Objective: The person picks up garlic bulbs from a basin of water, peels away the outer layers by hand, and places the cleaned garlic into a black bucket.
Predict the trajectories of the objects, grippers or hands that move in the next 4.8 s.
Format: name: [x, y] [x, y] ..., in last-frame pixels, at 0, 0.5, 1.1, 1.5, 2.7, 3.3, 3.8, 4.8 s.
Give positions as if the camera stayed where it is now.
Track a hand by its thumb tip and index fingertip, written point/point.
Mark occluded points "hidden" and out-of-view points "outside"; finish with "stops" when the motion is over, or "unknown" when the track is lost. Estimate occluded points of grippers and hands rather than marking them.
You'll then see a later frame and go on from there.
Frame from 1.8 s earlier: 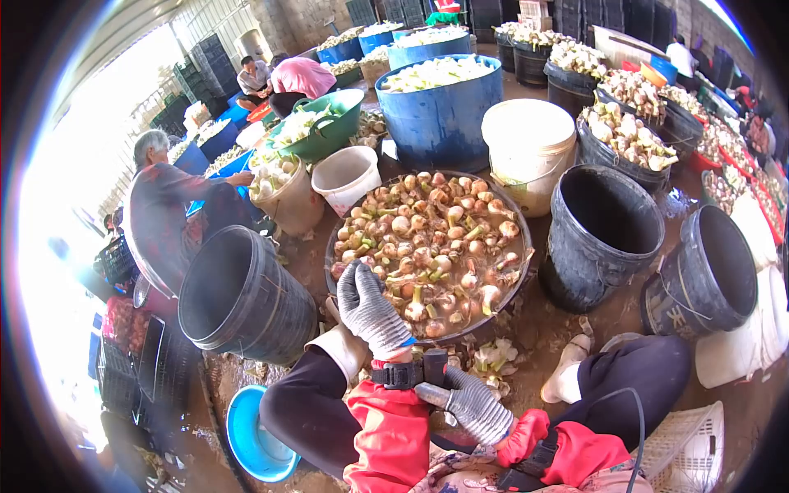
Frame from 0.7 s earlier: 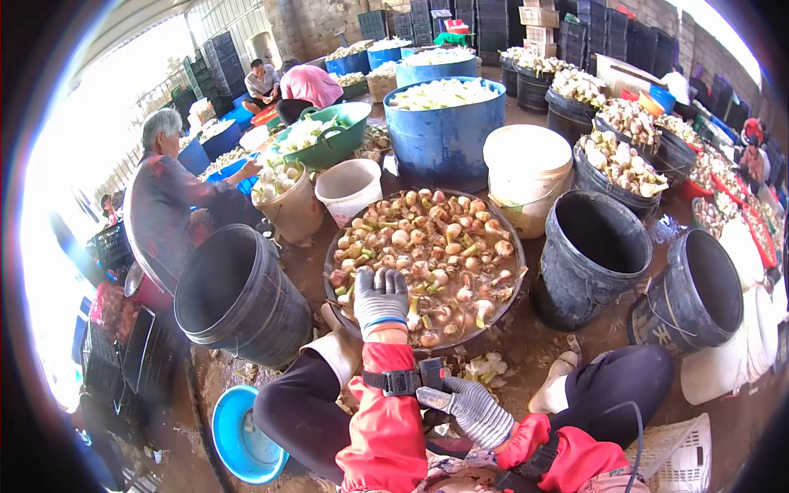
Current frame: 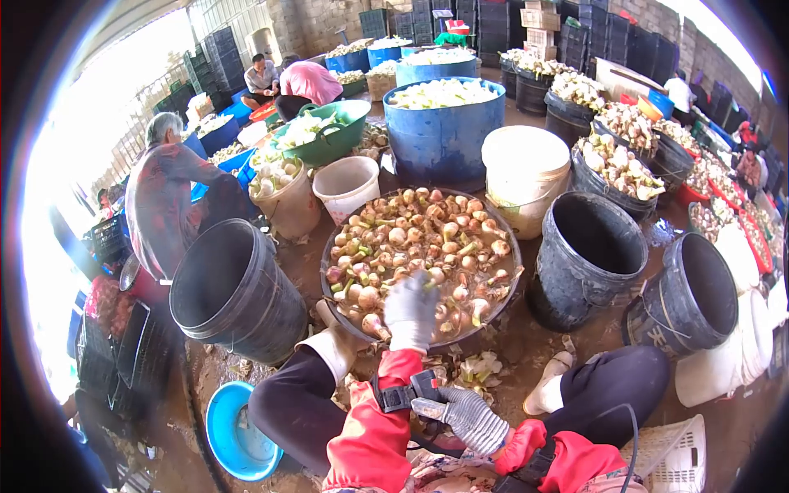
white garlic bulb with green stem: [408, 315] [408, 315] [408, 315] [408, 315] [408, 315] [408, 315] [409, 309] [464, 362]
left hand: [428, 282]/[413, 269] [364, 260]/[366, 255] [538, 434]/[543, 409] [507, 456]/[508, 446] [483, 412]/[485, 414] [380, 352]/[392, 357] [421, 315]/[404, 302] [472, 376]/[463, 340]
right hand: [417, 404]/[415, 403] [418, 410]/[415, 413] [440, 395]/[429, 380] [418, 394]/[401, 381] [390, 374]/[359, 353] [518, 253]/[514, 242] [475, 359]/[470, 352] [475, 354]/[478, 335]

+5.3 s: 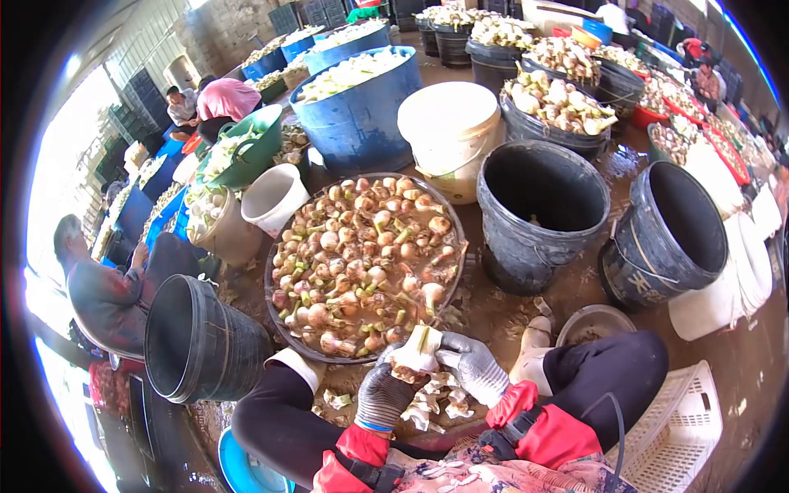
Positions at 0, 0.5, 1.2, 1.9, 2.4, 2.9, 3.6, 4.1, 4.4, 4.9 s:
white garlic bulb with green stem: [413, 357] [400, 357] [390, 381] [404, 352] [419, 87] hidden hidden hidden hidden hidden
large white garlic bulb with curved stem: [433, 293] [433, 293] [433, 293] [433, 293] [433, 293] [428, 288] [406, 370] [416, 371] [408, 359] [405, 361]
left hand: [385, 364]/[404, 343] [369, 345]/[392, 344] [350, 362]/[389, 360] [378, 329]/[395, 332] [405, 95]/[413, 101] [426, 306]/[443, 294] [426, 384]/[398, 351] [430, 380]/[402, 348] [392, 358]/[401, 345] [380, 352]/[408, 348]
right hand: [436, 354]/[425, 341] [422, 354]/[417, 348] [470, 333]/[466, 319] [434, 398]/[431, 387] [435, 363]/[424, 364] unknown

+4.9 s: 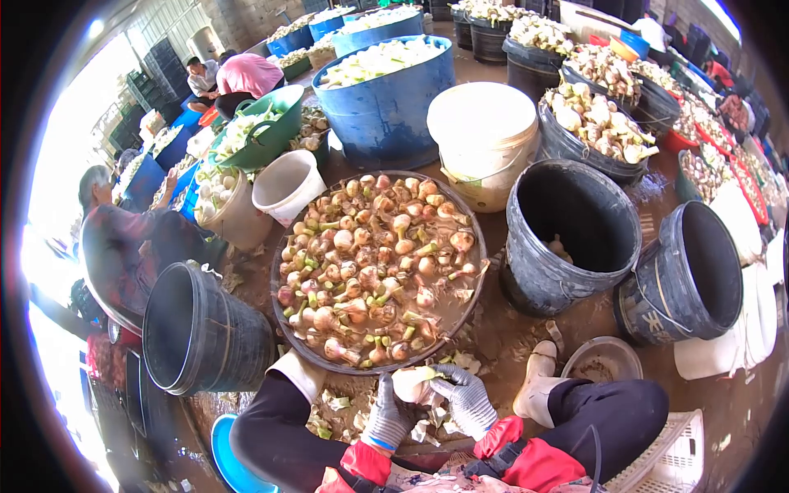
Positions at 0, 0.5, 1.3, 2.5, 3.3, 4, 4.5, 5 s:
large white garlic bulb with curved stem: [412, 385] [407, 390] [406, 405] [398, 402] [416, 402] [419, 403] [425, 397] [395, 374]
left hand: [389, 378]/[417, 373] [383, 387]/[395, 375] [423, 415]/[390, 373] [388, 396]/[393, 376] [427, 406]/[416, 396] [416, 403]/[397, 374] [419, 401]/[409, 382] [382, 384]/[382, 375]
right hand: [434, 381]/[428, 373] [447, 371]/[442, 362] [416, 398]/[409, 378] [448, 372]/[449, 362] [421, 386]/[417, 377] [420, 391]/[417, 370] [434, 376]/[430, 363] [489, 347]/[484, 343]

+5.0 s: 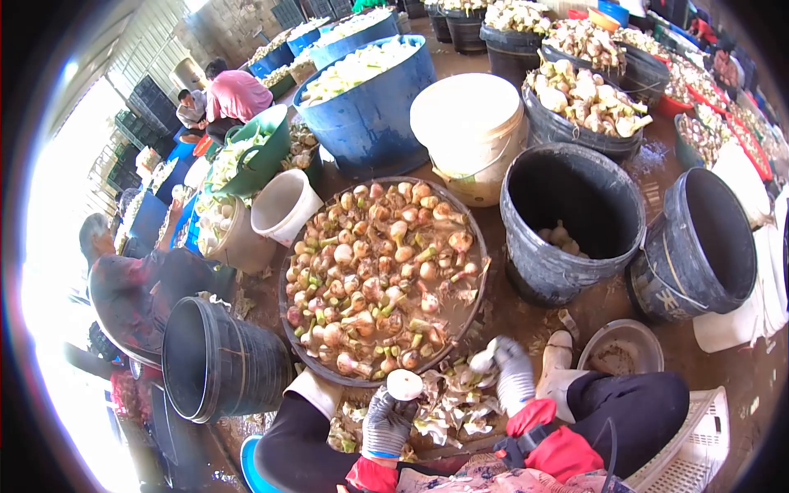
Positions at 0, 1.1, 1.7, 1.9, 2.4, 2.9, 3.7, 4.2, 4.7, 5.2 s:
purple garlic bulb: hidden [463, 299] [434, 389] [435, 396] [420, 395] [437, 399] [430, 398] [416, 400] [391, 407] [408, 392]
left hand: [391, 396]/[391, 386] [460, 296]/[463, 280] [455, 421]/[440, 387] [464, 435]/[436, 399] [393, 414]/[418, 407] [452, 425]/[435, 402] [424, 407]/[434, 386] [407, 400]/[410, 398] [362, 402]/[389, 398] [384, 384]/[411, 385]
right hand: [496, 348]/[491, 344] [457, 371]/[456, 366] [448, 396]/[449, 375] [450, 409]/[449, 387] [455, 406]/[456, 384] [450, 399]/[453, 377] [452, 394]/[445, 386] [431, 410]/[427, 400] [515, 365]/[512, 356] [451, 411]/[453, 402]

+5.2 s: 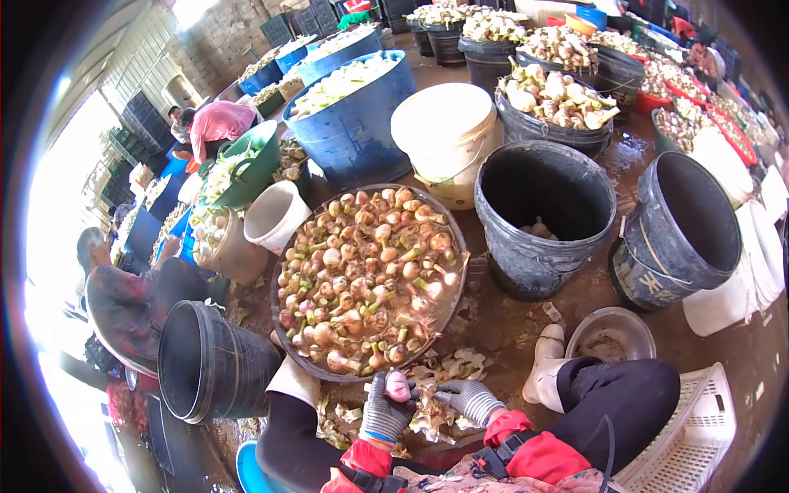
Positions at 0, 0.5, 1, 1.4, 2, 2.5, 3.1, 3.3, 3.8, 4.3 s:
purple garlic bulb: [397, 387] [507, 200] [555, 230] stops
small pale garlic bulb: hidden hidden [401, 336] [392, 340] [417, 393] [432, 392] [414, 381] [407, 382] [400, 404] [409, 409]
left hand: [371, 374]/[397, 375] [396, 238]/[444, 238] [409, 345]/[396, 328] [405, 344]/[395, 340] [434, 410]/[410, 381] [438, 402]/[424, 376] [403, 387]/[408, 373] [385, 375]/[391, 370] [383, 389]/[400, 383] [421, 402]/[399, 381]
right hand: [438, 399]/[440, 393] [437, 385]/[436, 381] [429, 380]/[430, 375] [427, 385]/[431, 373] [426, 388]/[421, 374] [442, 379]/[435, 367] [433, 378]/[428, 370] [426, 385]/[421, 376] [453, 368]/[452, 353] [416, 389]/[409, 378]

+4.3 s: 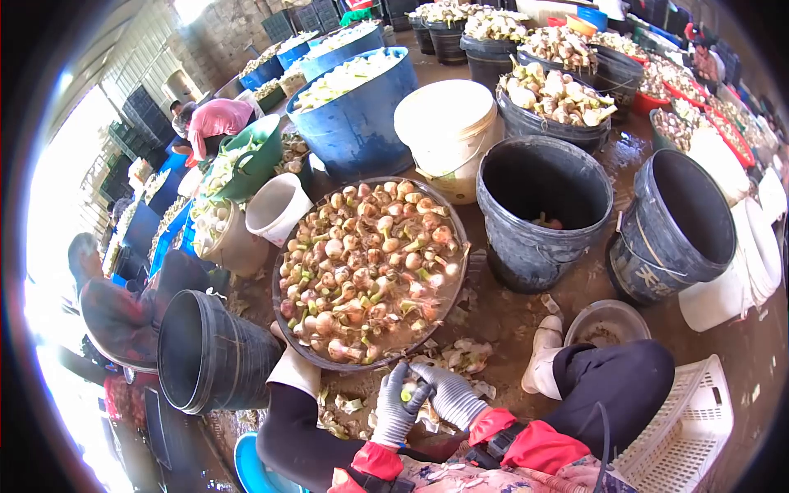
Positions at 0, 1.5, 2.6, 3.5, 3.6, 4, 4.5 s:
small pale garlic bulb: [412, 394] [380, 378] hidden hidden hidden hidden hidden
brownish garlic bulb with green stem: hidden hidden [413, 310] [433, 388] [435, 387] [409, 372] [406, 374]
left hand: [424, 387]/[401, 366] [356, 374]/[375, 370] [425, 325]/[412, 313] [447, 407]/[417, 366] [453, 406]/[420, 365] [386, 374]/[400, 362] [369, 352]/[383, 345]
right hand: [418, 374]/[411, 364] [448, 377]/[445, 363] [472, 322]/[468, 318] [435, 368]/[433, 350] [438, 368]/[434, 351] [430, 364]/[422, 348] [422, 390]/[419, 379]

